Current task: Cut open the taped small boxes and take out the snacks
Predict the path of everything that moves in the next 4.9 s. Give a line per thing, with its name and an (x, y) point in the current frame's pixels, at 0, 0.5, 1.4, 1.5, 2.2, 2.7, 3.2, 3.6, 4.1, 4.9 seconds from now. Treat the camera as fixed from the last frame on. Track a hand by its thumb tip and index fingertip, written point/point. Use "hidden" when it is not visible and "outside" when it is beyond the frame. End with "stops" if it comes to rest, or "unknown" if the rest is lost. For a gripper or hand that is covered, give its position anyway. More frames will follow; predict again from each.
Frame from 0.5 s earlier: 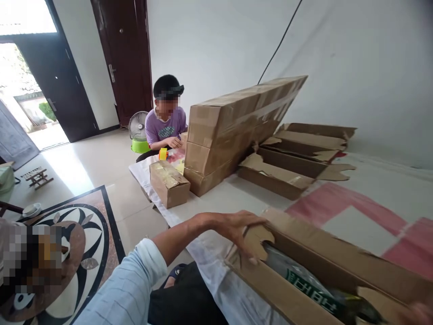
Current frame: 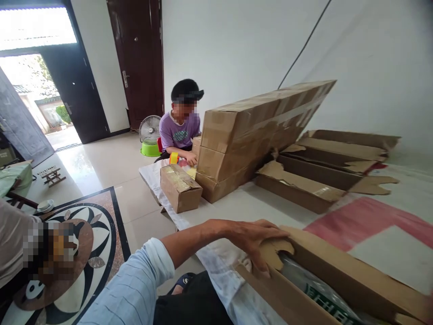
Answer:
small taped cardboard box: (332, 284) (333, 293) (335, 276) (343, 278) (331, 280) (328, 276) (337, 276) (341, 280) (366, 295) (366, 295)
green and clear bag of beans: (321, 296) (321, 296) (321, 296) (321, 296) (321, 296) (321, 296) (331, 273) (388, 280) outside outside
left hand: (268, 281)/(290, 237) (303, 298)/(294, 231) (274, 226)/(282, 208) (261, 216)/(270, 199) (286, 264)/(278, 226) (281, 265)/(278, 221) (278, 266)/(284, 215) (280, 265)/(285, 215) (332, 250)/(359, 212) (347, 260)/(342, 235)

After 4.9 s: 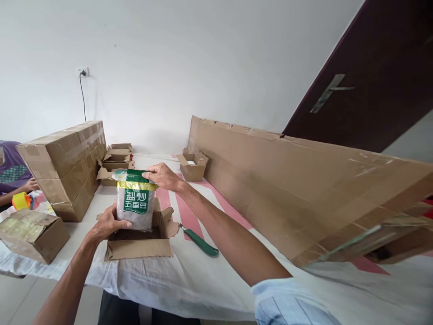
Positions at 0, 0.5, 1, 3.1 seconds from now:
green and clear bag of beans: (136, 200) (125, 186) stops
left hand: (134, 223)/(131, 210) (127, 208)/(123, 198) (126, 206)/(126, 195) (123, 202)/(122, 191)
right hand: (138, 176)/(153, 180) (137, 199)/(133, 197) (136, 200)/(135, 200) (131, 194)/(133, 195)

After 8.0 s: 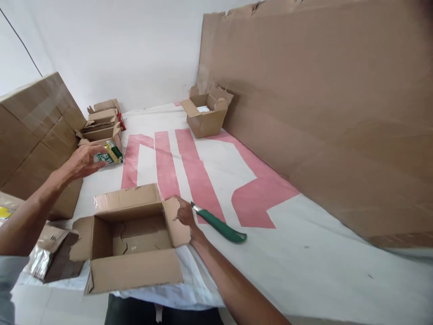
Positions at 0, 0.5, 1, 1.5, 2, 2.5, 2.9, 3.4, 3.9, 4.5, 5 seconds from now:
small taped cardboard box: hidden (133, 243) (122, 190) (96, 164) (98, 161) (99, 155) (100, 158) (97, 163) stops
green and clear bag of beans: (107, 155) (119, 153) (119, 153) (119, 153) (119, 153) (119, 153) (119, 153) hidden hidden hidden hidden
small cardboard box with shiny tape: (54, 253) (54, 253) (54, 253) (54, 253) (54, 253) (54, 253) (54, 253) (54, 253) outside outside (107, 277)
left hand: (107, 164)/(109, 157) (118, 283)/(122, 274) (101, 214)/(104, 216) (85, 180)/(87, 176) (92, 174)/(92, 172) (94, 166)/(94, 164) (88, 176)/(90, 162) (41, 268)/(65, 218) (62, 267)/(80, 224) (81, 240)/(84, 225) (82, 256)/(87, 244)

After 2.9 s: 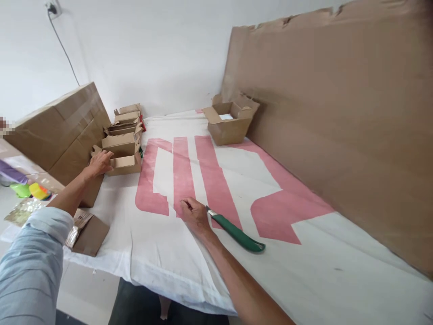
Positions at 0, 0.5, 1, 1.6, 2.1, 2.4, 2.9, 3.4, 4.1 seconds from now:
green utility knife: (235, 232) (235, 232) (235, 232) (235, 232) (235, 232) (235, 232) (235, 232) (235, 232) (223, 217)
small cardboard box with shiny tape: (87, 233) (87, 233) (90, 231) (140, 230) (145, 227) (147, 228) (147, 231) (144, 229) (142, 232)
left hand: (111, 169)/(114, 158) (70, 238)/(90, 202) (86, 241)/(101, 209) (105, 219)/(106, 208) (104, 232)/(107, 225) (109, 234)/(110, 226) (114, 239)/(117, 224) (112, 237)/(116, 225) (115, 247)/(115, 228)
right hand: (182, 202)/(180, 207) (182, 205)/(180, 208) (181, 204)/(181, 208) (180, 205)/(182, 210) (178, 207)/(182, 212) (174, 203)/(172, 208) (169, 219)/(167, 204) (180, 215)/(176, 203) (228, 224)/(226, 226)

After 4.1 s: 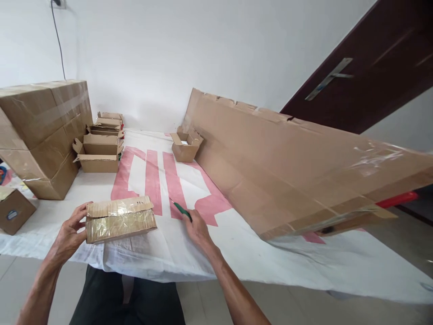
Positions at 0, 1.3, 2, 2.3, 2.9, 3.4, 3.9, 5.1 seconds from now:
green utility knife: (181, 210) (125, 212) (137, 204) (164, 197) (176, 212) (182, 226) stops
left hand: (98, 228)/(98, 212) (99, 235)/(103, 218) (93, 232)/(102, 214) (95, 230)/(103, 213) (103, 232)/(98, 195) (103, 230)/(98, 194) (104, 232)/(100, 195) (89, 215)/(95, 200)
right hand: (185, 213)/(183, 216) (127, 211)/(129, 220) (144, 201)/(147, 209) (167, 196)/(168, 203) (179, 217)/(174, 210) (154, 201)/(153, 189) (135, 195)/(131, 190) (157, 201)/(149, 189)

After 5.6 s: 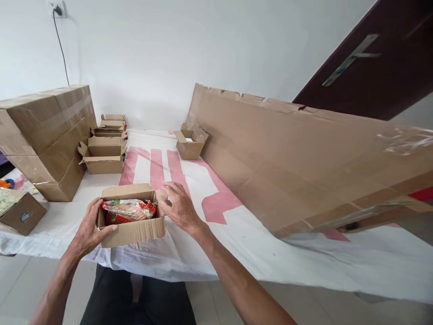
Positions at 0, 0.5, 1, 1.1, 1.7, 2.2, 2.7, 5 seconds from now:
small cardboard box with shiny tape: (132, 217) (131, 218) (133, 217) (135, 219) (139, 223) stops
red and clear rice cracker bag: (129, 210) (124, 211) (129, 208) (130, 206) (127, 196) (123, 194) (131, 173) (130, 165)
left hand: (114, 222)/(105, 199) (117, 224)/(104, 198) (118, 226)/(105, 196) (119, 226)/(104, 196) (102, 195)/(93, 174) (104, 177)/(104, 184) (105, 166)/(106, 162) (111, 180)/(116, 168)
right hand: (159, 201)/(155, 191) (140, 211)/(143, 216) (144, 193)/(142, 198) (146, 188)/(144, 193) (142, 168)/(140, 173) (137, 174)/(137, 170) (142, 174)/(140, 169) (140, 176)/(135, 169)

